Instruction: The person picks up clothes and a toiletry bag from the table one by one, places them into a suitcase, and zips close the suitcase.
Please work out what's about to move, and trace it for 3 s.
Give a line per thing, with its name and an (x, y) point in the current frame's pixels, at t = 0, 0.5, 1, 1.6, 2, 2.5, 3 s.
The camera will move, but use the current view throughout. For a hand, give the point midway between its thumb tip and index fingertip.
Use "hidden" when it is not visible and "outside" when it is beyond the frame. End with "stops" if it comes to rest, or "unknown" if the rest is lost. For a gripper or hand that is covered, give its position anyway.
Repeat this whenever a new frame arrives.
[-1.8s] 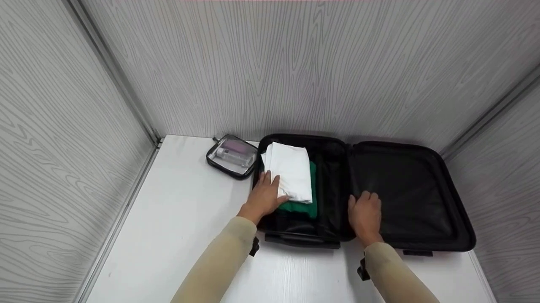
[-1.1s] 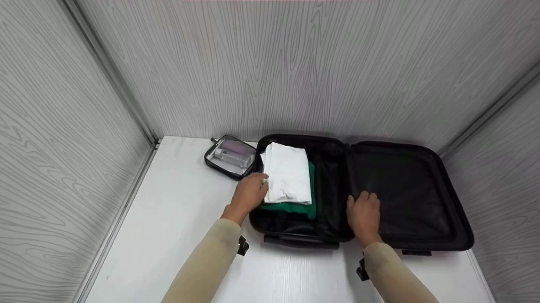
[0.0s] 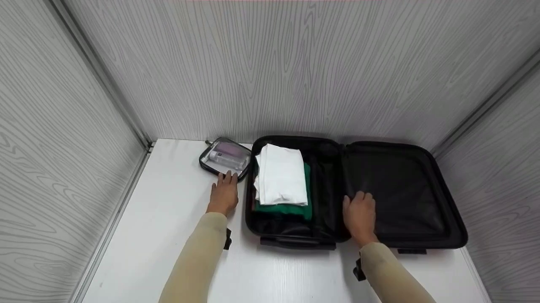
clear toiletry bag with black trim: (225, 158) (225, 162) (223, 177) (219, 196) (220, 197) (221, 195) (221, 191)
left hand: (232, 177) (230, 187) (223, 205) (206, 220) (201, 203) (204, 199) (206, 187)

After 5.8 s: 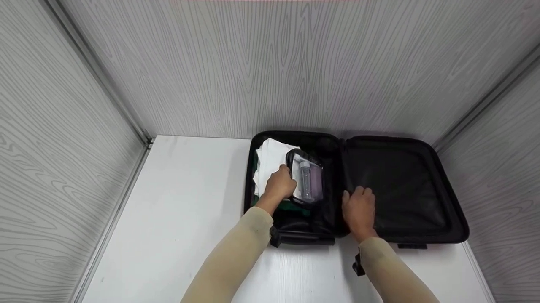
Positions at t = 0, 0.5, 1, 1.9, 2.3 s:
clear toiletry bag with black trim: (306, 178) (313, 177) (318, 180) stops
left hand: (286, 171) (295, 175) (303, 180) (297, 192) (277, 192)

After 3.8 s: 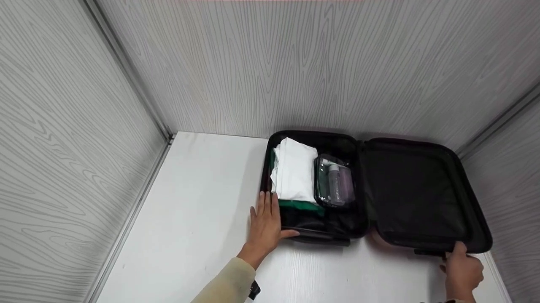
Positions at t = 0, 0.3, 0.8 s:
right hand: (453, 247) (449, 237) (442, 229)

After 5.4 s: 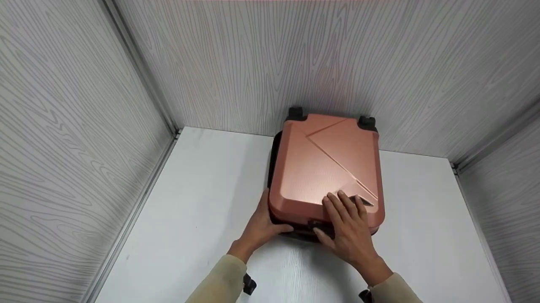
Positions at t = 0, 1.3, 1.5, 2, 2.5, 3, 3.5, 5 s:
left hand: (279, 201) (274, 193) (276, 194) (279, 190) (277, 191) (278, 191) (293, 197) (302, 197)
right hand: (318, 207) (367, 187) (368, 186) (371, 184) (364, 196) (363, 202) (375, 196) (361, 217)

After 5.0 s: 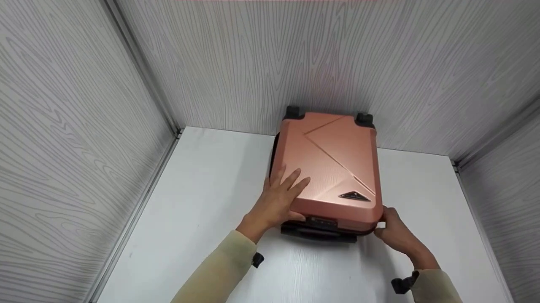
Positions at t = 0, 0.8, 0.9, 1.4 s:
right hand: (362, 214) (364, 216) (367, 214) (374, 210)

